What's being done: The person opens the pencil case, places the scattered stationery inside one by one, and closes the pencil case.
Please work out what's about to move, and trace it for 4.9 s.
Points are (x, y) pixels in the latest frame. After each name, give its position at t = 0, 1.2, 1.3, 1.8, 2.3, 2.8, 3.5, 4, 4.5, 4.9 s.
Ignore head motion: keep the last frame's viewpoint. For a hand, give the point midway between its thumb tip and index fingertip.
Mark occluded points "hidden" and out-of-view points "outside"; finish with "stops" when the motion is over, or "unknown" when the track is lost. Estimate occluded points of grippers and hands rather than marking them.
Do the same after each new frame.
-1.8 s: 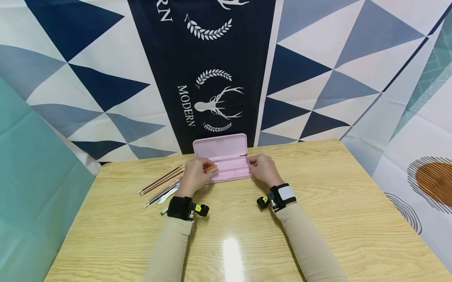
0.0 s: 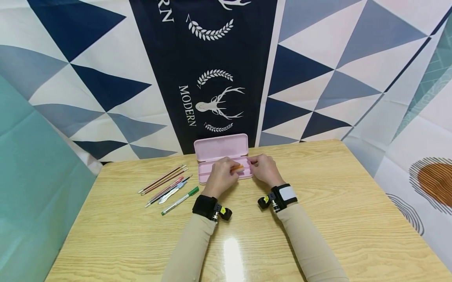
left hand: (245, 170) (249, 169) (248, 169) (248, 167) (248, 170) (249, 170) (250, 170) (250, 165) (247, 160) (246, 160)

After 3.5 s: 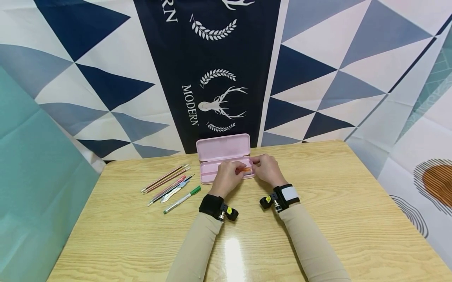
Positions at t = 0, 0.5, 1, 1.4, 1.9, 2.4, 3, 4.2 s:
left hand: (252, 170) (252, 165) (249, 160) (248, 160) (246, 161) (240, 160) (232, 162) (216, 165)

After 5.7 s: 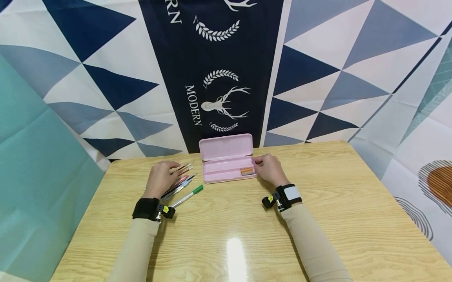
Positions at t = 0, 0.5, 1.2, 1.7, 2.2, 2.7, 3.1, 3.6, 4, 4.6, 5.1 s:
dark red pencil: (172, 172) (172, 172) (172, 172) (172, 172) (166, 177) (166, 177) (165, 178) (166, 177) (166, 177) (164, 176) (163, 172)
left hand: (187, 169) (176, 170) (172, 171) (168, 175) (166, 179) (167, 181) (166, 181) (166, 181) (166, 181) (165, 180) (166, 176)

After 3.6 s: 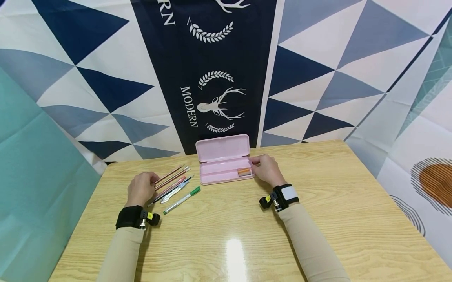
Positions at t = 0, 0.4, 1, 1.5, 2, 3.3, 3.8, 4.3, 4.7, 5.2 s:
dark red pencil: (162, 179) (162, 179) (160, 178) (158, 175) (159, 173) (166, 171) (168, 171) (172, 169) (178, 168) (184, 166)
left hand: (163, 183) (163, 183) (162, 181) (162, 178) (160, 175) (168, 173) (171, 172) (175, 171) (180, 170) (187, 169)

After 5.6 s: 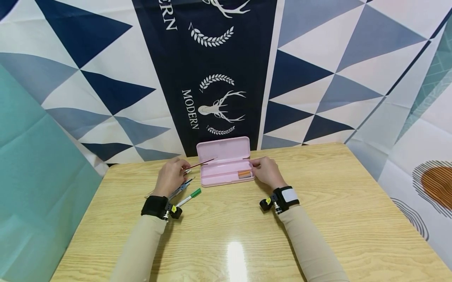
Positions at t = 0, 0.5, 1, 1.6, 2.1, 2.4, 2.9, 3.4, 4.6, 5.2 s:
dark red pencil: (191, 167) (198, 167) (208, 166) (218, 167) (222, 168) (222, 169) (223, 169) (222, 169) hidden hidden
left hand: (194, 170) (201, 169) (209, 168) (219, 169) (222, 170) stops

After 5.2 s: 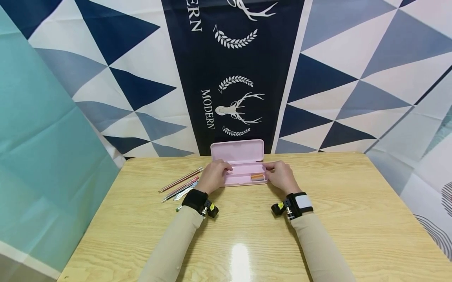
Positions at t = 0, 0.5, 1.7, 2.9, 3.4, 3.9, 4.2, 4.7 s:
left hand: (236, 171) (234, 169) (213, 169) (188, 172) (182, 176) (182, 179) (182, 181) (182, 184)

